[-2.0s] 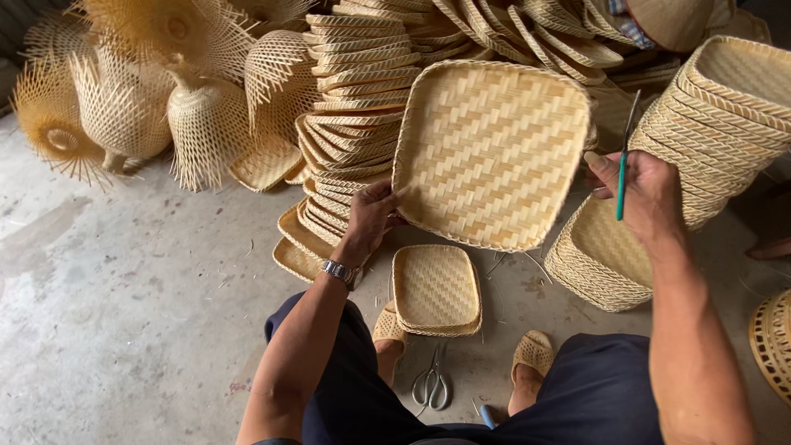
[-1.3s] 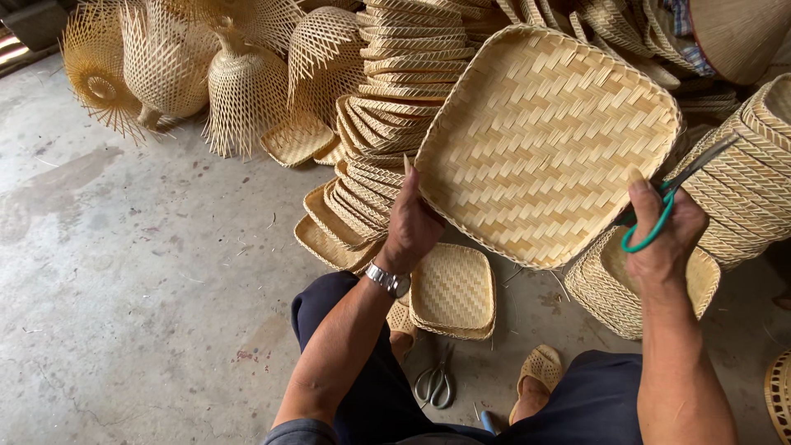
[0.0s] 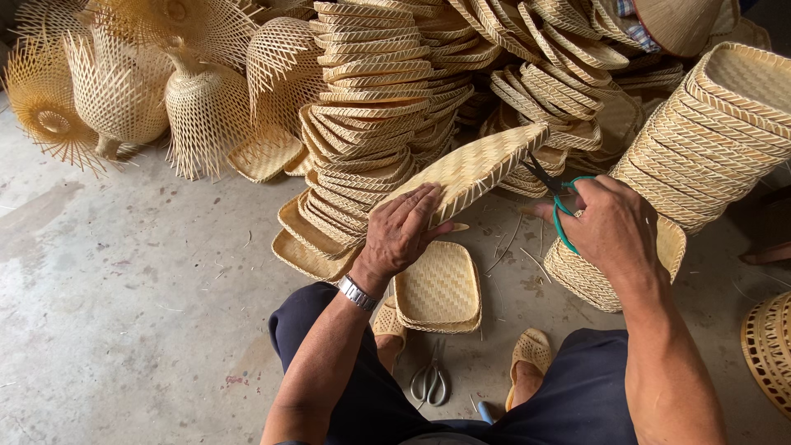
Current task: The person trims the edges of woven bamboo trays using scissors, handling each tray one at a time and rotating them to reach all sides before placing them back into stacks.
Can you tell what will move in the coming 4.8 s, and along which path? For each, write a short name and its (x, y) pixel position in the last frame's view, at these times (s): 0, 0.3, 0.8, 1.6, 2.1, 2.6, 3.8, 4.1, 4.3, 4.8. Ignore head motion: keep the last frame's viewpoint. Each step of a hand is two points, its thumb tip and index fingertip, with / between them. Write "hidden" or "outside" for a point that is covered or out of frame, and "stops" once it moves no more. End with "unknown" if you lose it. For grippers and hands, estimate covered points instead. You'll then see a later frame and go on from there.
square woven bamboo tray: (462, 174) (467, 170) (454, 175) (451, 177) (452, 180) (466, 179) (448, 175) (449, 175) (458, 173) (447, 180)
left hand: (451, 226)/(439, 191) (443, 222)/(429, 185) (451, 234)/(437, 196) (448, 237)/(435, 197) (450, 239)/(437, 201) (440, 231)/(426, 192) (445, 233)/(430, 198) (444, 232)/(430, 199) (439, 226)/(422, 191) (446, 239)/(432, 200)
right hand: (538, 214)/(580, 215) (538, 213)/(574, 214) (539, 206)/(576, 207) (542, 210)/(586, 202) (547, 213)/(588, 214) (532, 213)/(573, 206) (535, 217)/(573, 216) (538, 214)/(577, 222) (526, 226)/(558, 213) (541, 219)/(581, 211)

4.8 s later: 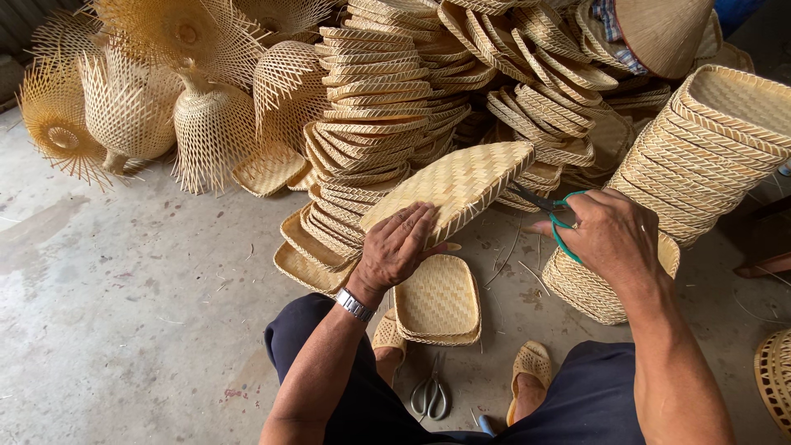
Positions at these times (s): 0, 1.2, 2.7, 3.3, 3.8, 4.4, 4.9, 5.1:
square woven bamboo tray: (447, 192) (501, 248) (454, 201) (427, 178) (425, 174) (476, 200) stops
green-handled scissors: (551, 208) (579, 214) (528, 225) (508, 229) (505, 227) (595, 193) (592, 205) (592, 201)
left hand: (446, 248)/(433, 211) (443, 214)/(421, 168) (429, 209)/(429, 187) (429, 208)/(426, 184) (425, 209)/(424, 186) (417, 200)/(414, 189) (396, 192)/(398, 182) (395, 185)/(403, 178)
right hand: (537, 230)/(576, 222) (557, 213)/(561, 220) (510, 243)/(549, 238) (485, 247)/(531, 250) (480, 241)/(523, 245) (563, 196)/(597, 200) (568, 222)/(569, 217) (564, 211)/(569, 213)

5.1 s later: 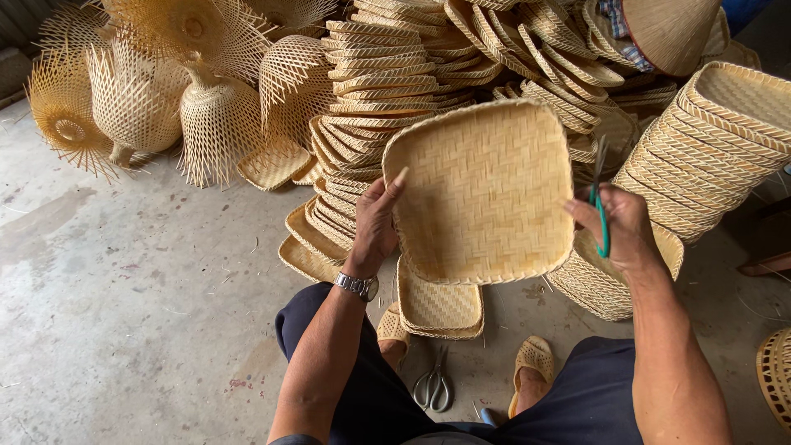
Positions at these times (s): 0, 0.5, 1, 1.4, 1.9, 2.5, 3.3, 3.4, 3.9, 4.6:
square woven bamboo tray: (478, 192) (503, 156) (463, 112) (460, 111) (455, 110) (466, 107) (519, 184) (510, 176) (499, 164) (623, 218)
square woven bamboo tray: (440, 297) (440, 297) (440, 297) (440, 297) (440, 297) (440, 297) (440, 297) (440, 297) (440, 297) (442, 279)
green-handled scissors: (597, 195) (630, 173) (603, 187) (572, 203) (583, 192) (589, 188) (657, 174) (646, 182) (591, 207) (691, 252)
left hand: (399, 178)/(407, 172) (408, 185)/(417, 162) (378, 172)/(383, 151) (375, 174)/(382, 156) (371, 171)/(377, 153) (391, 174)/(392, 148) (418, 183)/(434, 171) (413, 182)/(428, 168) (400, 178)/(414, 163) (415, 275)/(401, 275)
right hand: (568, 205)/(574, 207) (600, 175)/(598, 176) (572, 189)/(582, 196) (543, 204)/(582, 209) (562, 201)/(602, 212) (569, 187)/(557, 190) (624, 167)/(625, 178) (613, 178)/(617, 187) (577, 204)/(595, 218) (681, 252)/(691, 258)

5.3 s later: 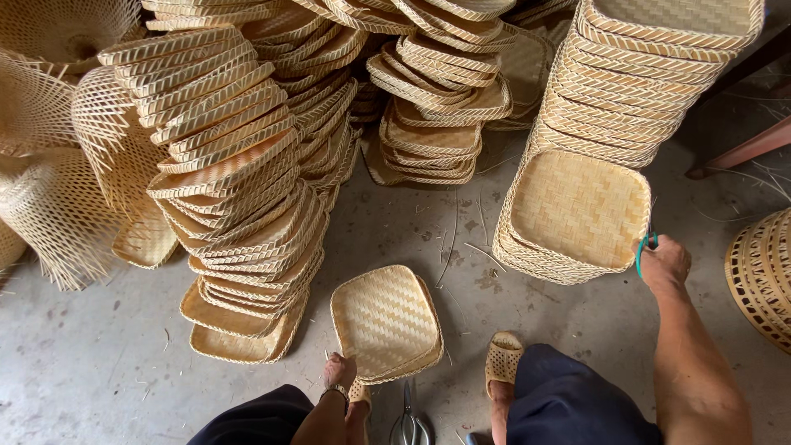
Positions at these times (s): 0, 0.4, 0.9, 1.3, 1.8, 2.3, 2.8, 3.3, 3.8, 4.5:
square woven bamboo tray: (580, 209) (573, 210) (575, 245) stops
square woven bamboo tray: (384, 321) (386, 321) (380, 313) (375, 221) (353, 250) (317, 255) (342, 265) (321, 285) (334, 284) (313, 328)
green-handled scissors: (648, 240) (636, 241) (658, 243) (583, 207) (514, 226) (512, 235) (518, 282) (486, 325) (498, 322) (499, 298)
left hand: (357, 347)/(341, 352) (356, 348)/(348, 347) (343, 331)/(339, 331) (310, 259)/(311, 262) (269, 298)/(273, 269) (219, 314)/(221, 267) (290, 296)/(266, 255) (283, 282)/(264, 265) (295, 284)/(265, 269) (298, 293)/(158, 268)
right hand: (627, 235)/(643, 242) (618, 235)/(633, 241) (633, 231)/(657, 249) (558, 213)/(562, 206) (477, 235)/(485, 243) (468, 235)/(481, 249) (484, 271)/(509, 270) (448, 315)/(476, 304) (456, 305)/(486, 299) (468, 291)/(487, 284)

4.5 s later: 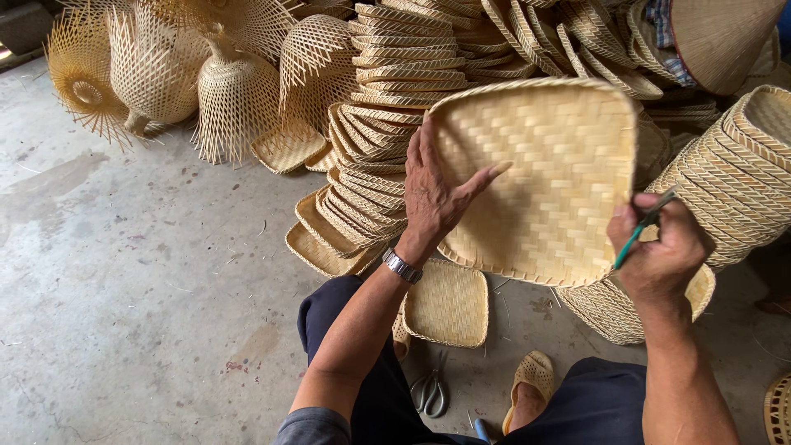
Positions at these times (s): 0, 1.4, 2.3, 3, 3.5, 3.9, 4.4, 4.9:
square woven bamboo tray: (534, 180) (560, 210) (516, 168) (522, 151) (510, 139) (481, 124) (513, 129) (540, 212)
green-handled scissors: (646, 222) (694, 206) (664, 218) (673, 195) (650, 200) (625, 195) (632, 198) (698, 198)
left hand: (494, 177)/(423, 121) (468, 301)/(497, 221) (462, 182)/(467, 167) (416, 155)/(439, 138) (410, 153)/(431, 137) (482, 193)/(487, 165) (521, 235)/(545, 205) (440, 166)/(448, 156)
right hand: (625, 211)/(638, 214) (659, 205)/(663, 213) (630, 207)/(641, 212) (633, 203)/(634, 202) (614, 197)/(631, 200) (604, 191)/(592, 191) (605, 196)/(599, 195) (661, 211)/(655, 209)

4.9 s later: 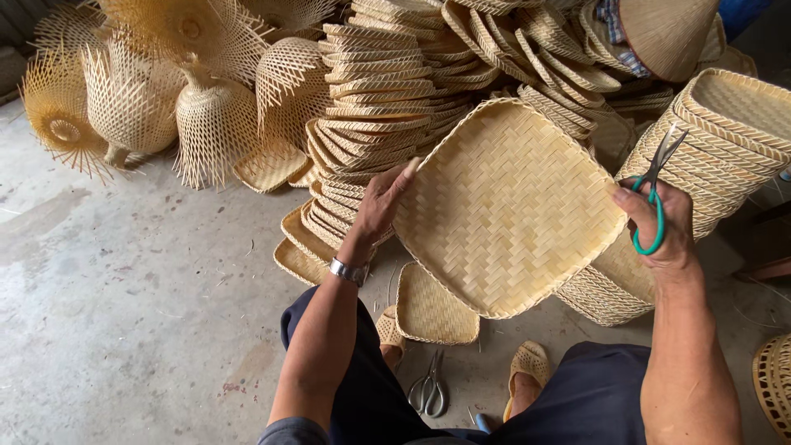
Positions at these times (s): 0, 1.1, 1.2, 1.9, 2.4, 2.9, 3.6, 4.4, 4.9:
square woven bamboo tray: (509, 208) (506, 140) (509, 139) (501, 135) (513, 148) (490, 160) (482, 163) (507, 166) (503, 185)
green-handled scissors: (651, 180) (558, 196) (541, 205) (503, 259) (625, 176) (568, 194) (569, 198) (608, 186) (638, 182)
left hand: (411, 173)/(419, 163) (409, 177)/(415, 156) (414, 181)/(418, 161) (403, 178)/(413, 159) (404, 172)/(404, 153) (483, 211)/(463, 166) (459, 190)/(444, 171) (506, 280)/(520, 224) (434, 202)/(446, 190)
right hand: (620, 197)/(615, 195) (533, 198)/(554, 223) (515, 209)/(538, 230) (476, 268)/(510, 266) (593, 180)/(600, 203) (547, 190)/(564, 205) (550, 194)/(565, 208) (576, 177)/(581, 200) (600, 177)/(615, 182)

